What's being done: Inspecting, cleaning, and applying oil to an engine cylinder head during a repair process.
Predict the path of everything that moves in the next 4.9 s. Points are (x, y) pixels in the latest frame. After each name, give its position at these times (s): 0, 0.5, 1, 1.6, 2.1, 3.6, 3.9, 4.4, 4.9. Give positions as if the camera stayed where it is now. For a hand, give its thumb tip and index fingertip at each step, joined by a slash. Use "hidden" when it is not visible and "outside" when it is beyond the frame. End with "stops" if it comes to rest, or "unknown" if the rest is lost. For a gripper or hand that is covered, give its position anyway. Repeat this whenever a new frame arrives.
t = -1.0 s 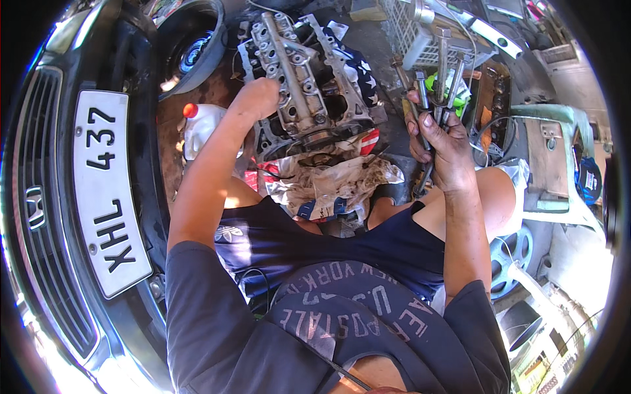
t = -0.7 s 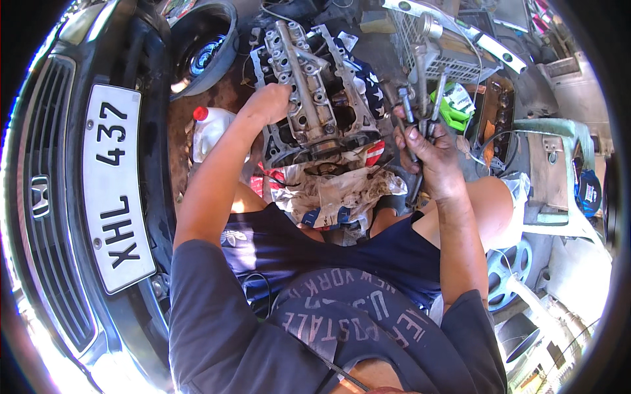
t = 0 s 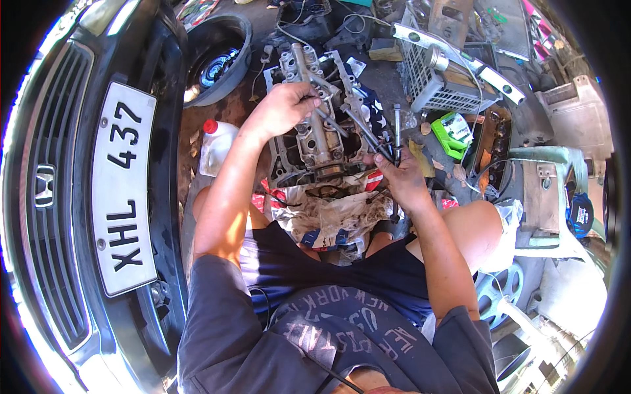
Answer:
bunch of long steel bolts: (387, 145) (390, 135) (384, 135) (372, 130) (381, 130) (376, 124) (383, 130) (382, 124) (382, 124)
long steel bolt: hidden hidden (352, 113) (336, 119) (275, 84) hidden hidden hidden hidden
long steel bolt: hidden hidden hidden hidden hidden (355, 137) (336, 124) (312, 72) (322, 82)
left hand: (320, 105)/(318, 104) (334, 116)/(323, 113) (327, 105)/(330, 98) (318, 82)/(320, 97) (273, 79)/(266, 84) (351, 126)/(352, 125) (316, 100)/(315, 104) (314, 76)/(304, 72) (326, 86)/(310, 87)
right hand: (375, 155)/(375, 151) (374, 143)/(378, 146) (367, 144)/(370, 147) (354, 145)/(352, 139) (369, 139)/(369, 136) (362, 140)/(359, 137) (367, 137)/(361, 137) stops

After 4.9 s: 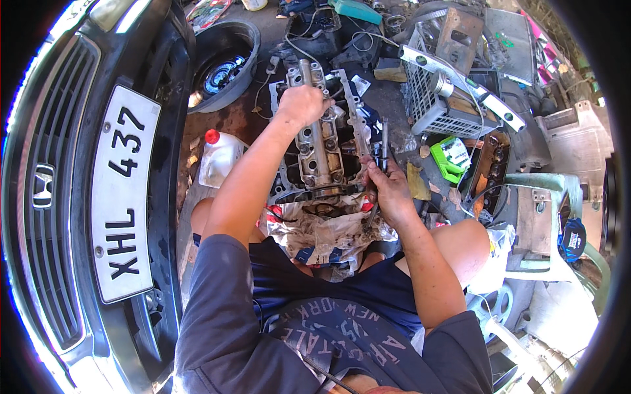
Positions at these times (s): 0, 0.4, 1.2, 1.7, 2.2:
bunch of long steel bolts: (384, 150) (382, 150) (361, 161) (367, 154) (367, 153)
long steel bolt: hidden hidden (342, 169) (278, 74) (291, 77)
left hand: (329, 106)/(314, 105) (326, 111)/(320, 104) (339, 168)/(339, 157) (282, 77)/(274, 72) (296, 79)/(285, 75)
right hand: (369, 163)/(362, 162) (368, 162)/(361, 162) (353, 178)/(346, 178) (360, 169)/(352, 168) (359, 169)/(351, 167)

